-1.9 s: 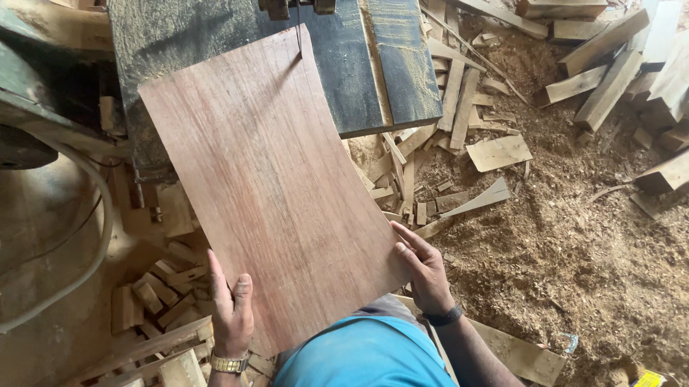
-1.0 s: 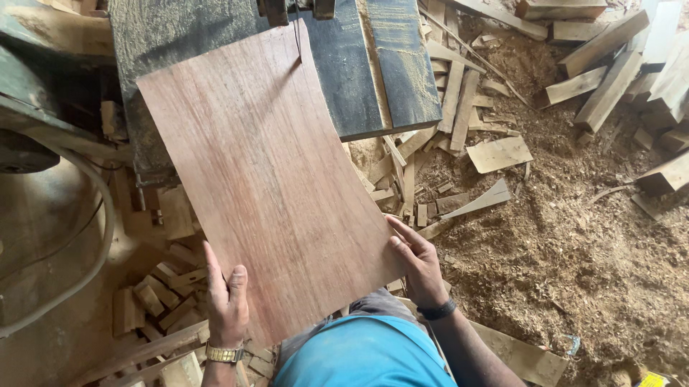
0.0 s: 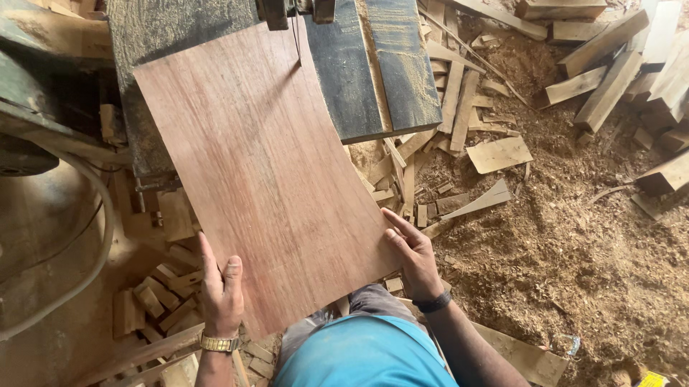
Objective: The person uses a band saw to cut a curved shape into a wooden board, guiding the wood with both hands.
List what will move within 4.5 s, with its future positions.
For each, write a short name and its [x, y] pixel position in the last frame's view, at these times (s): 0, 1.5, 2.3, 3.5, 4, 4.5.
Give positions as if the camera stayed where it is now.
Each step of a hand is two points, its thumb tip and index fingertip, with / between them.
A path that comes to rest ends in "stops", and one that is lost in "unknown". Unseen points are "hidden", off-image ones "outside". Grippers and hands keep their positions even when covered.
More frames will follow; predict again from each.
wide reddish wooden board: [264, 174] [252, 162] [256, 163] [252, 152] stops
left hand: [234, 256]/[196, 234] [221, 238]/[188, 212] [222, 232]/[191, 212] [213, 218]/[178, 191] [210, 222]/[175, 194] [208, 216]/[173, 187]
right hand: [389, 235]/[386, 212] [379, 223]/[376, 199] [378, 219]/[376, 194] [371, 211]/[370, 186] stops

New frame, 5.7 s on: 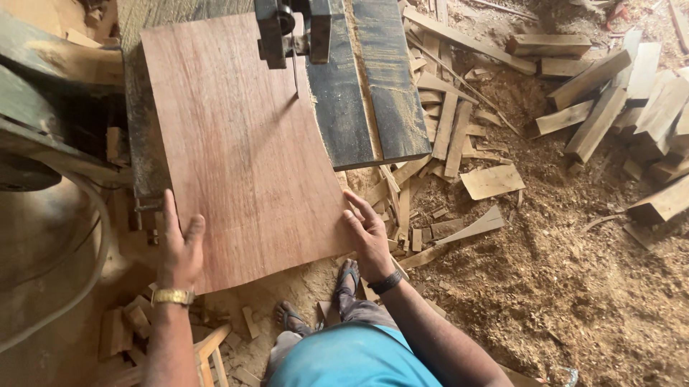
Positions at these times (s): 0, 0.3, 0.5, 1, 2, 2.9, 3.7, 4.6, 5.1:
wide reddish wooden board: [243, 154] [242, 154] [237, 153] [220, 150] [217, 147] [220, 134] [222, 120] [217, 113] [217, 108]
left hand: [200, 217]/[164, 191] [204, 254]/[158, 244] [195, 251]/[164, 238] [181, 250]/[156, 231] [177, 246]/[154, 228] [173, 229]/[148, 207] [199, 232]/[137, 199] [211, 254]/[171, 190] [210, 246]/[168, 185]
right hand: [347, 215]/[347, 193] [343, 225]/[344, 191] [338, 255]/[343, 203] [338, 257]/[333, 210] [335, 252]/[328, 206] [327, 248]/[323, 199] [326, 239]/[321, 191] [330, 225]/[322, 196] [327, 219]/[320, 190]

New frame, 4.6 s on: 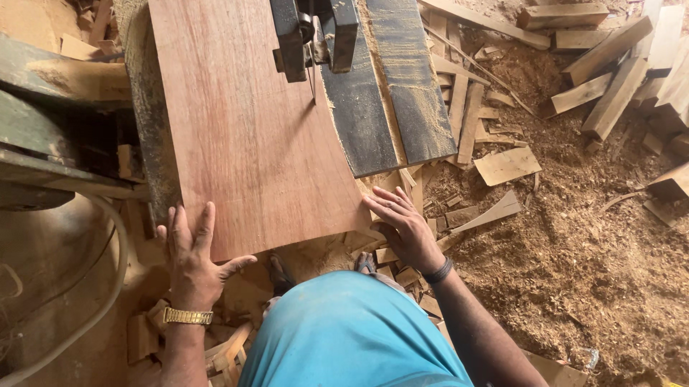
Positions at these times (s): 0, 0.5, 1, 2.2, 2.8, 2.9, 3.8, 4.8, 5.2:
wide reddish wooden board: [250, 118] [250, 113] [252, 110] [250, 108] [250, 106] [251, 106] [249, 98] [249, 90] [249, 86]
left hand: [255, 263]/[210, 203] [253, 256]/[207, 197] [250, 248]/[206, 187] [244, 241]/[199, 180] [243, 235]/[198, 173] [243, 234]/[198, 172] [242, 221]/[197, 161] [237, 207]/[194, 143] [237, 198]/[198, 137]
right hand: [373, 226]/[364, 198] [370, 221]/[362, 192] [372, 218]/[360, 187] [363, 213]/[355, 183] [360, 209]/[355, 178] [359, 208]/[355, 177] [358, 196]/[352, 168] [355, 186]/[348, 159] [357, 184]/[351, 156]

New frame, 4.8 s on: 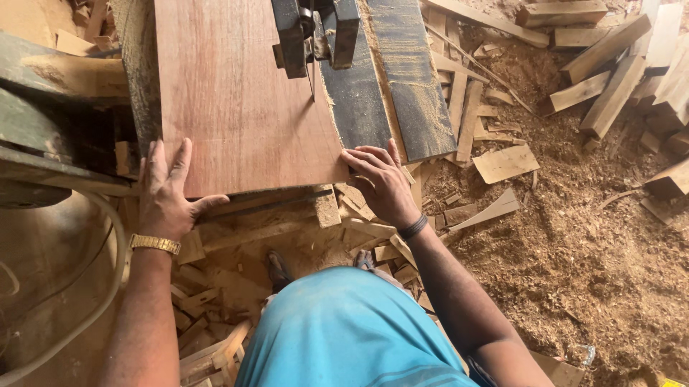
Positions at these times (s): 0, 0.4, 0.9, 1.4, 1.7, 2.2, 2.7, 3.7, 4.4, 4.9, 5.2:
wide reddish wooden board: [240, 84] [239, 80] [238, 79] [238, 75] [234, 75] [234, 73] [233, 68] [233, 65] stops
left hand: [229, 202]/[185, 138] [229, 193]/[188, 132] [228, 189]/[189, 125] [226, 185]/[185, 122] [227, 191]/[184, 128] [224, 185]/[182, 121] [221, 180]/[180, 115] [213, 168]/[177, 103] [210, 164]/[174, 94] [231, 171]/[188, 98] [278, 150]/[240, 87]
right hand: [348, 181]/[341, 153] [350, 178]/[344, 151] [349, 174]/[342, 148] [349, 170]/[342, 143] [351, 167]/[341, 141] [350, 167]/[341, 140] [348, 163]/[337, 138] [339, 162]/[332, 134] [338, 155]/[330, 128] [338, 151]/[329, 124] [347, 132]/[343, 113]

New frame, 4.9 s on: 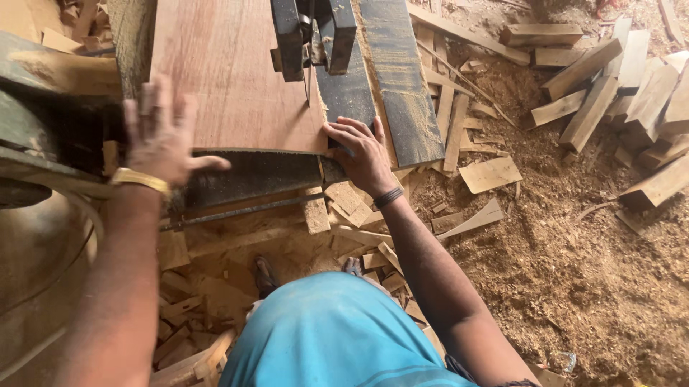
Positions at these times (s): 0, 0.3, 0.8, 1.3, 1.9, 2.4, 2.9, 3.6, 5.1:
wide reddish wooden board: [231, 62] [227, 60] [230, 58] [228, 55] [226, 50] [227, 47] [223, 41] [216, 33] [219, 27]
curved wooden offcut strip: hidden hidden hidden hidden hidden hidden hidden [304, 83] [413, 35]
left hand: [225, 170]/[183, 96] [272, 150]/[236, 86] [273, 151]/[238, 85] [271, 148]/[239, 82] [269, 140]/[237, 74] [269, 136]/[238, 71] [265, 134]/[235, 66] [259, 121]/[225, 55] [194, 48]/[140, 22]
right hand: [331, 151]/[323, 125] [340, 133]/[336, 114] [320, 70]/[324, 61] [318, 73]/[322, 56] [329, 67]/[322, 45] [327, 62]/[321, 46] [320, 56]/[326, 42] [311, 45]/[314, 37] [435, 210]/[439, 197]

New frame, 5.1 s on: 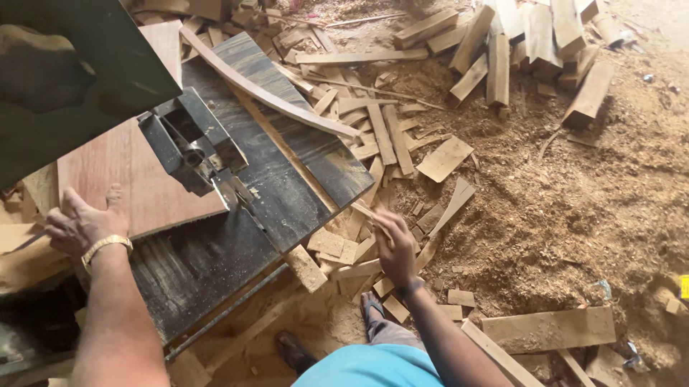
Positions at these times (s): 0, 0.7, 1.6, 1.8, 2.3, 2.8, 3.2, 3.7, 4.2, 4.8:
wide reddish wooden board: [135, 161] [133, 210] [200, 305] [216, 323] [242, 336] [285, 347] [316, 327] [325, 320] [320, 316] [315, 315]
left hand: [119, 188]/[65, 189] [149, 269]/[90, 279] outside outside outside outside outside/[264, 374] [318, 386]/[284, 379] [311, 382]/[278, 373] [305, 381]/[272, 372]
right hand: [376, 227]/[373, 215] [350, 256]/[342, 246] [312, 314]/[296, 280] [330, 327]/[309, 291] [351, 338]/[332, 308] [406, 356]/[391, 329] [441, 306]/[428, 293] [450, 293]/[438, 283] [446, 295]/[435, 284] [442, 297]/[431, 286]

